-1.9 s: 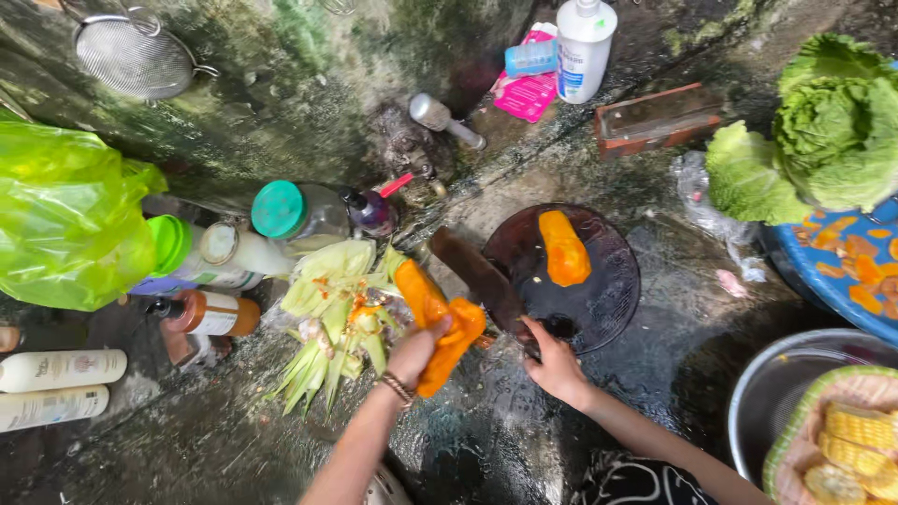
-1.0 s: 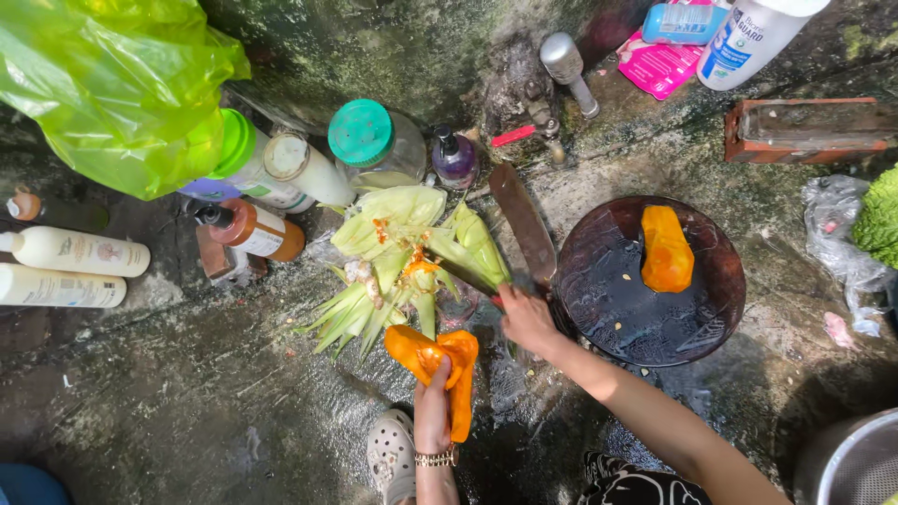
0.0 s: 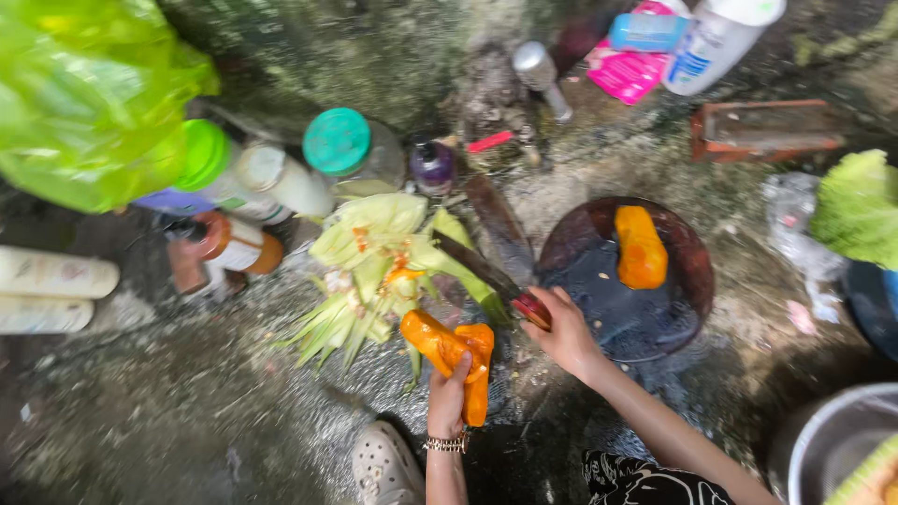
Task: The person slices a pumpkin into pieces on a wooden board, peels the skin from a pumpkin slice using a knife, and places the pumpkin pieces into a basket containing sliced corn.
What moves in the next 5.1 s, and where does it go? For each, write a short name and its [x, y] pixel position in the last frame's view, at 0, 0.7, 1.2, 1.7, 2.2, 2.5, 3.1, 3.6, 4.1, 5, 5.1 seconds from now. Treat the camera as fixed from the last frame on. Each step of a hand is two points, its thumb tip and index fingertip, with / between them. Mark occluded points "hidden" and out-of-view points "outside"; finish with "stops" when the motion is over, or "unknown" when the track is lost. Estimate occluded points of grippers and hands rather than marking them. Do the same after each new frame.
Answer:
knife with red-brown handle: [484, 272] [677, 314] [661, 349] [655, 339] [647, 326] [637, 330] [687, 298] [669, 315] [641, 332] [610, 356] [610, 353]
flat peeled pumpkin piece: [477, 372] [599, 312] [622, 299] [637, 311] [635, 309] [625, 315] [636, 294] [627, 293] stops
thick oblong peeled pumpkin piece: [435, 341] [577, 276] [564, 277] stops
left hand: [466, 356]/[470, 346] [571, 287]/[572, 279] [618, 319]/[612, 299] [631, 335]/[632, 306] [641, 327]/[625, 308] [626, 335]/[615, 315] [642, 324]/[616, 290] [615, 334]/[609, 330] [592, 314]/[593, 307] [569, 330]/[571, 308] [584, 335]/[579, 312]
right hand: [528, 324]/[530, 291] [680, 371]/[687, 364] [671, 380]/[679, 365] [674, 388]/[691, 374] [661, 388]/[672, 383] [645, 381]/[658, 375] [670, 357]/[674, 349] [661, 372]/[666, 362] [636, 395]/[631, 388] [615, 423]/[612, 411] [612, 422]/[611, 408]

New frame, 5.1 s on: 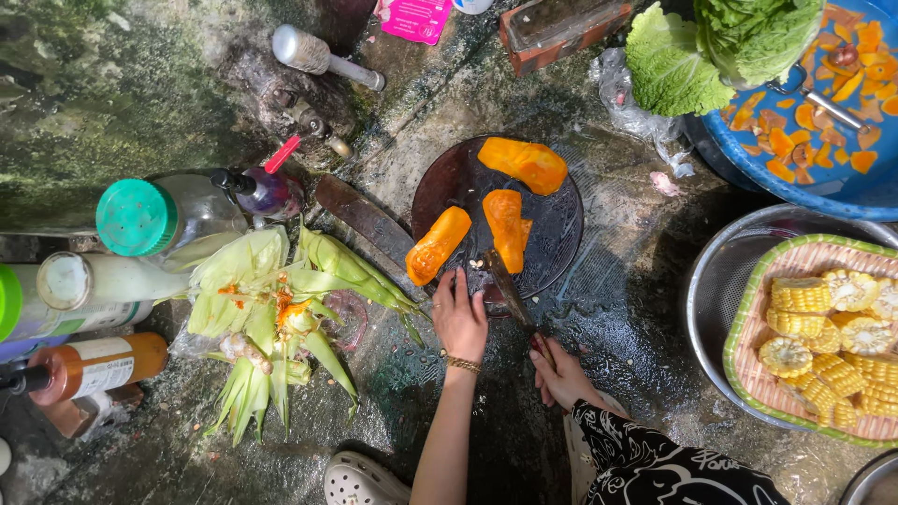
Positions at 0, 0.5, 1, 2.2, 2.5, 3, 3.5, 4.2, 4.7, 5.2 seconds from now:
knife with red-brown handle: [509, 293] [499, 305] [394, 340] [569, 302] [558, 259] [518, 257] [510, 247] [518, 262] [532, 252] [515, 264]
flat peeled pumpkin piece: [505, 229] [505, 229] [505, 229] [488, 221] [489, 259] [494, 255] [499, 254] stops
left hand: [474, 292]/[461, 273] [482, 291]/[459, 268] [377, 337]/[365, 305] [486, 247]/[475, 235] [484, 288]/[471, 267] [495, 273]/[472, 257] [498, 276]/[477, 258] [500, 267]/[480, 248] stops
right hand: [533, 355]/[532, 341] [530, 350]/[522, 359] [432, 356]/[431, 374] [575, 334]/[579, 326] [580, 326]/[583, 317] [552, 306]/[565, 297] [545, 302]/[554, 294] [556, 318]/[568, 305] [552, 304]/[561, 295] [547, 311]/[556, 301]

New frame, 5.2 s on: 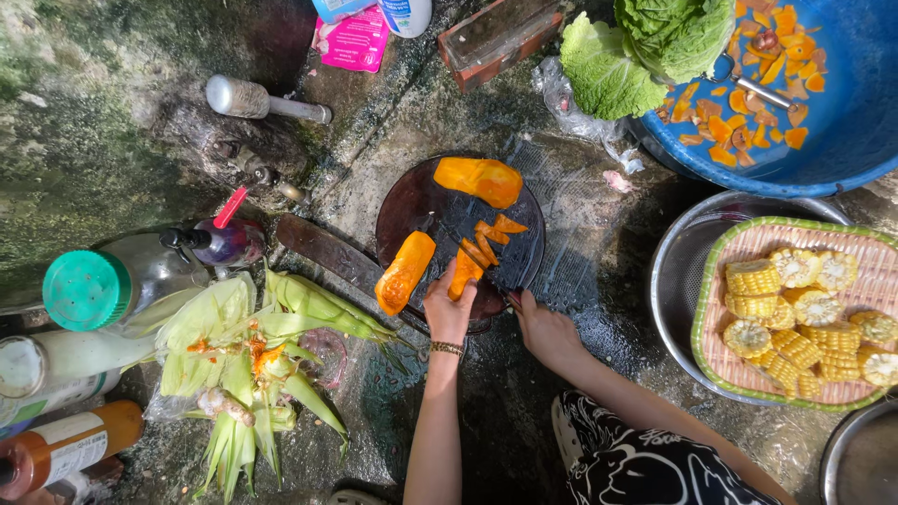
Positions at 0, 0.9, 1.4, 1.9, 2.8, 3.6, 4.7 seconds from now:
knife with red-brown handle: [484, 275] [487, 272] [483, 266] [481, 274] [481, 277] [479, 283] [524, 260]
flat peeled pumpkin piece: [470, 262] [474, 254] [471, 261] [476, 249] [479, 248] [482, 245] [484, 240]
left hand: [473, 285]/[451, 264] [471, 282]/[450, 264] [474, 286]/[451, 264] [470, 278]/[447, 262] [463, 277]/[449, 265] [459, 276]/[451, 280] [502, 280]/[454, 230]
right hand: [522, 317]/[529, 306] [517, 316]/[527, 307] [513, 306]/[523, 294] [516, 321]/[526, 312] [512, 321]/[520, 311] [512, 333]/[520, 324] [547, 313]/[557, 304]

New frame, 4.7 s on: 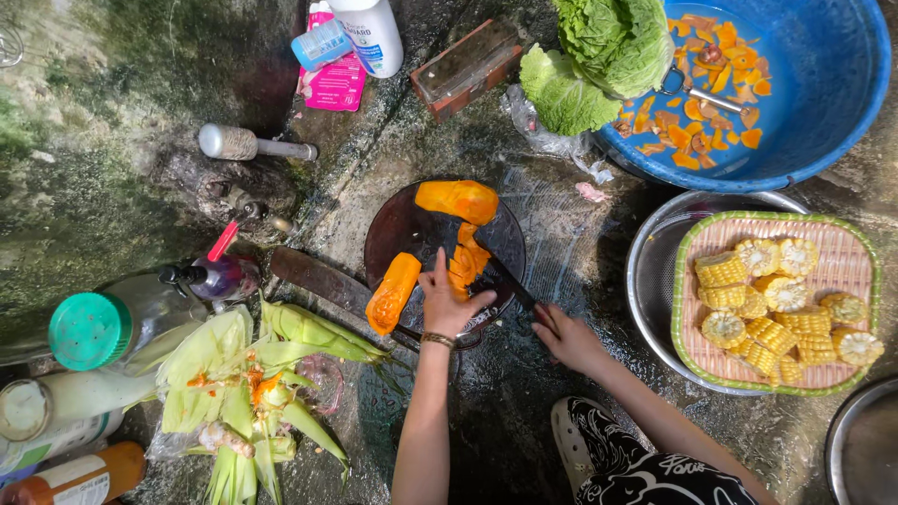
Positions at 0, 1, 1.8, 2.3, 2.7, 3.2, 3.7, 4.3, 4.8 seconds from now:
knife with red-brown handle: [508, 278] [489, 292] [636, 303] [795, 336] [823, 337] [776, 285] [524, 276] [486, 294] [489, 309]
flat peeled pumpkin piece: [467, 261] [451, 250] [609, 251] [774, 266] [788, 266] [776, 291] stops
thick oblong peeled pumpkin piece: [393, 292] [393, 292] [393, 292] [393, 292] [393, 292] [393, 292] [397, 276] [428, 298] [442, 303]
left hand: [488, 298]/[438, 253] [474, 269]/[432, 237] [634, 277]/[598, 223] [771, 311]/[765, 250] [774, 314]/[781, 254] [700, 273]/[704, 245] [416, 289]/[389, 266] [419, 321]/[416, 300] [427, 309]/[413, 294]
right hand: [534, 327]/[544, 317] [495, 327]/[496, 309] [639, 362]/[642, 342] [778, 393]/[785, 383] [812, 409]/[819, 401] [762, 366]/[773, 352] [564, 336]/[568, 319] [520, 340]/[529, 325] [516, 343]/[521, 329]

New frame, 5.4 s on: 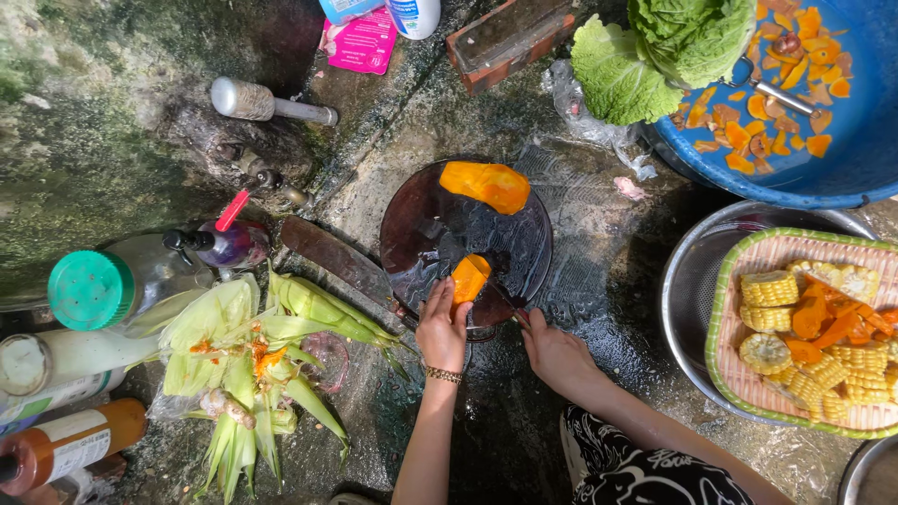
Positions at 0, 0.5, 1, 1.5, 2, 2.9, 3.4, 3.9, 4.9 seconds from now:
knife with red-brown handle: [498, 292] [493, 282] [484, 284] [490, 299] [466, 276] [469, 270] [479, 285] [473, 289] [474, 299]
thick oblong peeled pumpkin piece: [467, 281] [467, 274] [468, 273] [465, 281] [462, 286] [462, 273] [457, 277] [453, 279] [447, 284]
right hand: [528, 335]/[535, 328] [525, 333]/[532, 321] [514, 322]/[522, 314] [524, 347]/[531, 334] [510, 319]/[517, 310] [502, 308]/[511, 298] [506, 321]/[516, 309] [508, 329]/[516, 320] [510, 342]/[521, 334]

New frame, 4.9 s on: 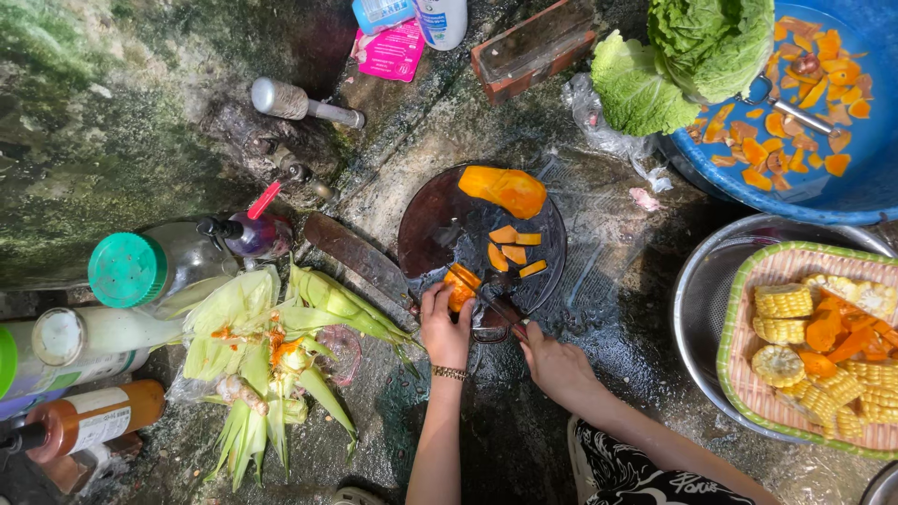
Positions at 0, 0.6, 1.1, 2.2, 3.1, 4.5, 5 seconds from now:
knife with red-brown handle: [488, 300] [478, 290] [486, 306] [486, 313] [566, 268] [524, 292] [522, 292]
thick oblong peeled pumpkin piece: [462, 285] [460, 283] [460, 287] [456, 279] [481, 267] stops
left hand: [471, 300]/[451, 285] [472, 300]/[452, 286] [465, 307]/[450, 291] [454, 304]/[449, 291] [486, 296]/[444, 250] [517, 287]/[462, 225] [513, 297]/[450, 232]
right hand: [524, 344]/[534, 337] [514, 330]/[523, 322] [524, 350]/[533, 336] [526, 357]/[535, 345] [585, 323]/[598, 315] [525, 327]/[527, 314] [523, 332]/[526, 313]

